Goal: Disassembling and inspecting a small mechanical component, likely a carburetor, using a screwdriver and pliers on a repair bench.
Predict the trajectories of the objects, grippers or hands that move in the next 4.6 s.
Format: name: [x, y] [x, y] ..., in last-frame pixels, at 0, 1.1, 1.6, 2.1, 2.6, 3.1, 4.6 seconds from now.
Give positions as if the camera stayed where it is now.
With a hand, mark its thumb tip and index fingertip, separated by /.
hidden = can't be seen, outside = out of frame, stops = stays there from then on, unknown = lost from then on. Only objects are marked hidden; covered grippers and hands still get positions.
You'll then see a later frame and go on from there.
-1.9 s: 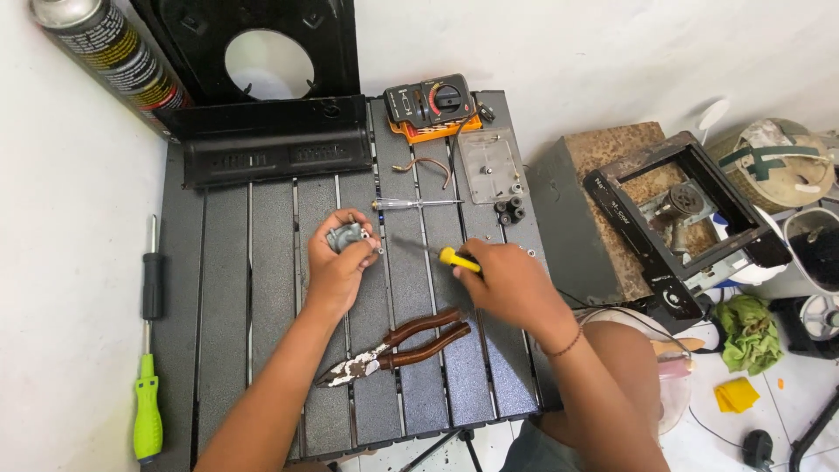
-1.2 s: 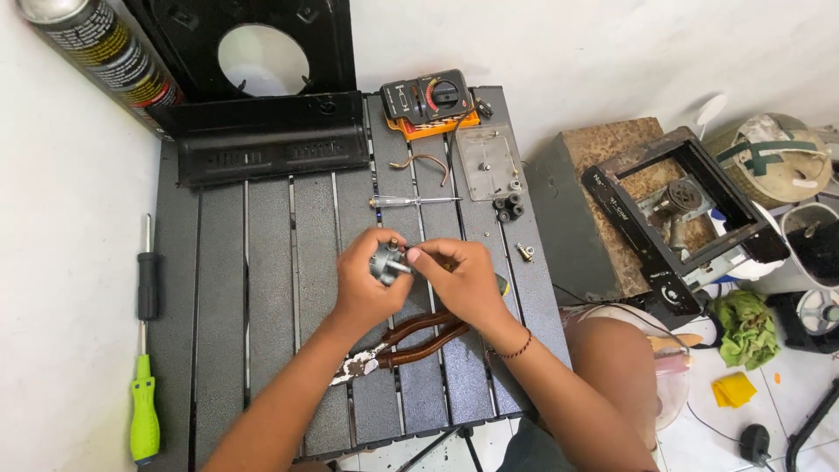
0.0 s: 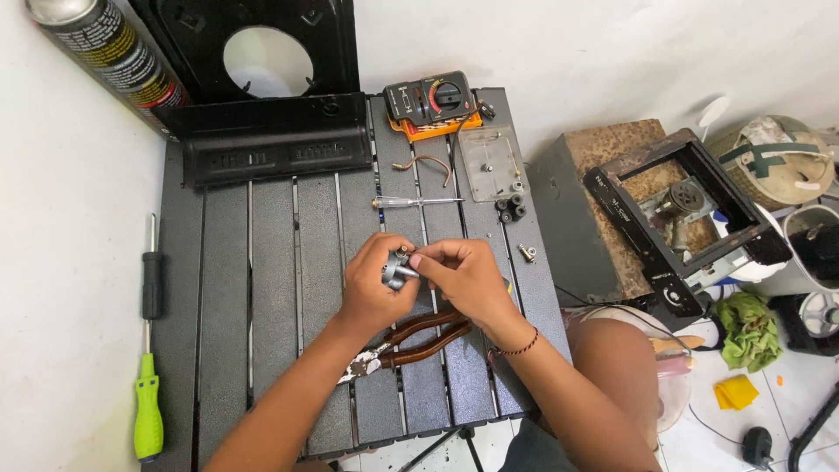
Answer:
small gray metal valve body: [396, 269] [398, 271] [399, 270] [398, 269] [397, 267] [397, 265] [360, 243]
left hand: [415, 257]/[413, 251] [416, 257]/[413, 250] [417, 258]/[413, 252] [415, 259]/[411, 252] [422, 262]/[412, 252] [411, 262]/[409, 250] [381, 242]/[372, 223]
right hand: [416, 261]/[414, 260] [412, 263]/[412, 259] [412, 262]/[413, 259] [415, 262]/[415, 258] [420, 264]/[417, 262] [419, 257]/[412, 255] [495, 254]/[492, 245]

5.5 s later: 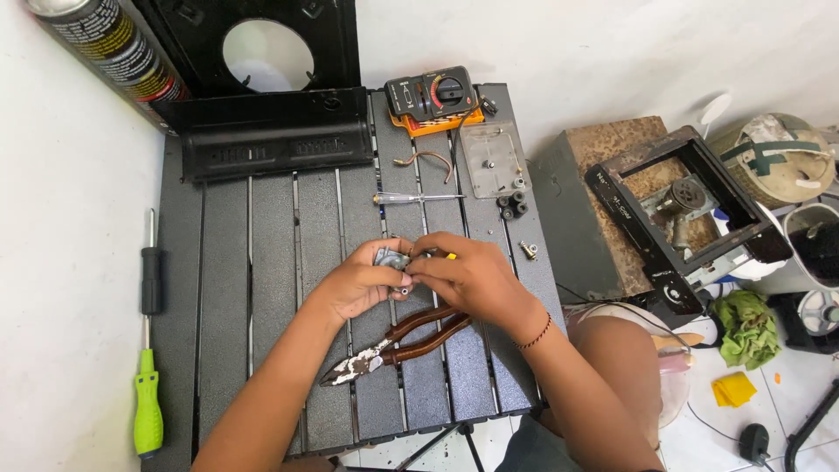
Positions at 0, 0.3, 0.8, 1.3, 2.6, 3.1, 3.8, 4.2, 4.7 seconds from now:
left hand: [406, 285]/[418, 260] [387, 240]/[415, 239] [389, 259]/[421, 239] [386, 253]/[420, 240] [386, 249]/[424, 241] [386, 251]/[420, 245] stops
right hand: [419, 272]/[411, 272] [421, 264]/[421, 265] [435, 251]/[435, 255] [428, 267]/[419, 260] [426, 272]/[416, 252] [425, 276]/[414, 249] [422, 269]/[410, 250] stops

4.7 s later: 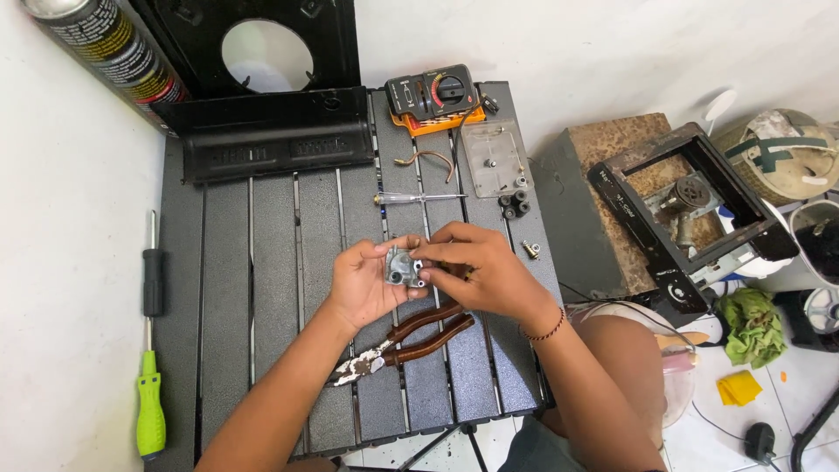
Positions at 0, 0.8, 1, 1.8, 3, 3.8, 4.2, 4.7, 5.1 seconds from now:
left hand: [384, 251]/[419, 242] [384, 250]/[420, 239] [387, 248]/[422, 239] [393, 243]/[431, 256] [393, 240]/[425, 246] [393, 264]/[415, 234] [396, 264]/[416, 234] [403, 271]/[424, 243] [405, 275]/[428, 243]
right hand: [421, 273]/[413, 255] [424, 264]/[410, 246] [426, 269]/[416, 255] [434, 279]/[416, 281] [519, 234]/[514, 230] [483, 239]/[472, 233] [464, 235]/[452, 229] [438, 252]/[424, 248] [434, 259]/[422, 254]

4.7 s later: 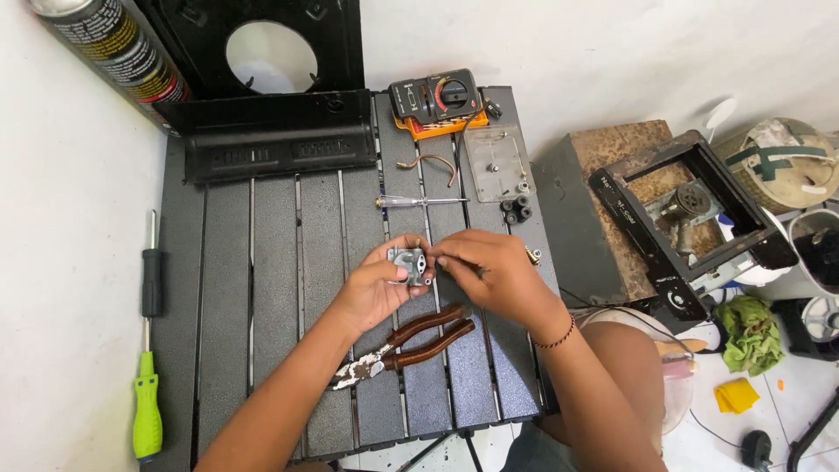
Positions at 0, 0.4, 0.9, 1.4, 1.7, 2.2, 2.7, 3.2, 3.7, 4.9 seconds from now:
left hand: [404, 275]/[426, 247] [406, 279]/[429, 247] [412, 280]/[430, 249] [403, 276]/[424, 247] [403, 274]/[427, 247] [400, 270]/[422, 241] [401, 275]/[426, 249] [400, 273]/[425, 248] [402, 272]/[431, 251] [411, 280]/[438, 260]
right hand: [440, 257]/[426, 253] [436, 263]/[424, 259] [434, 263]/[424, 262] [436, 255]/[421, 254] [436, 251]/[423, 243] [427, 263]/[415, 250] [438, 260]/[425, 252] [444, 255]/[429, 260] [447, 255]/[436, 262] [435, 268]/[442, 279]

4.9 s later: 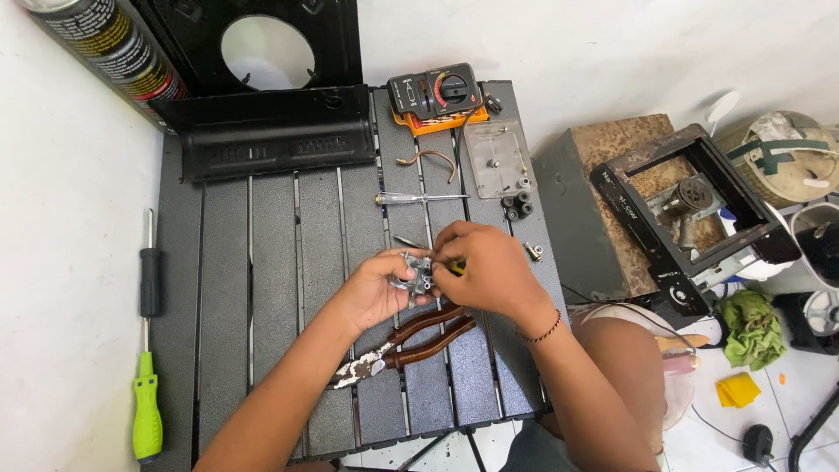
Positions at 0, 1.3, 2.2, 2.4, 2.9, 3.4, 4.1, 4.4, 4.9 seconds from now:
small gray metal valve body: [416, 274] [403, 260] [401, 258] [401, 258] [403, 268] [401, 270] [405, 267] stops
left hand: [411, 278]/[438, 258] [399, 268]/[432, 239] [399, 263]/[425, 231] [401, 264]/[425, 232] [398, 265]/[427, 252] [394, 270]/[423, 255] [410, 282]/[430, 254] stops
right hand: [434, 266]/[442, 277] [450, 238]/[442, 237] [439, 265]/[421, 259] [437, 263]/[423, 261] [431, 251]/[422, 254] [425, 267]/[413, 269] [436, 259]/[428, 252] [446, 248]/[440, 238] [432, 263]/[420, 260]

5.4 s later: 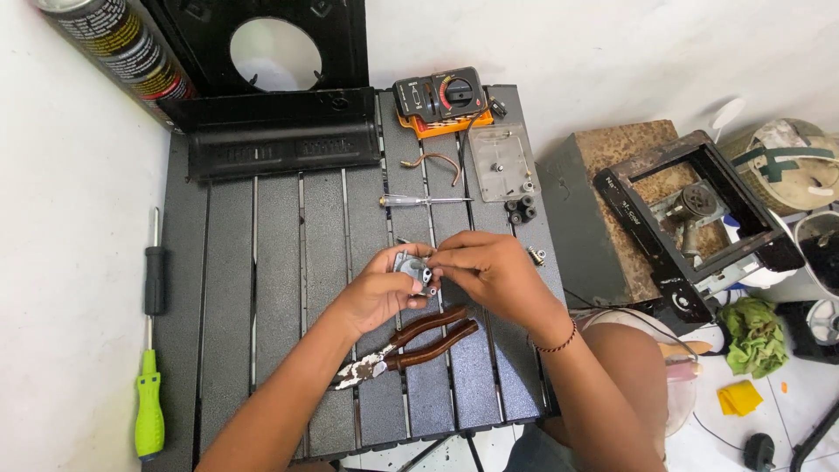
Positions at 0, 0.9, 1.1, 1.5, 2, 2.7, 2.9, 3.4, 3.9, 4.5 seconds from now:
small gray metal valve body: [413, 273] [415, 271] [413, 269] [413, 269] [413, 269] [411, 268] [412, 269] [416, 263] [417, 259] [414, 251]
left hand: [418, 290]/[433, 259] [424, 291]/[436, 258] [423, 290]/[436, 258] [421, 291]/[433, 261] [419, 289]/[432, 260] [418, 290]/[429, 258] [420, 290]/[433, 255] [417, 290]/[430, 253] [424, 298]/[432, 234] [426, 279]/[421, 222]

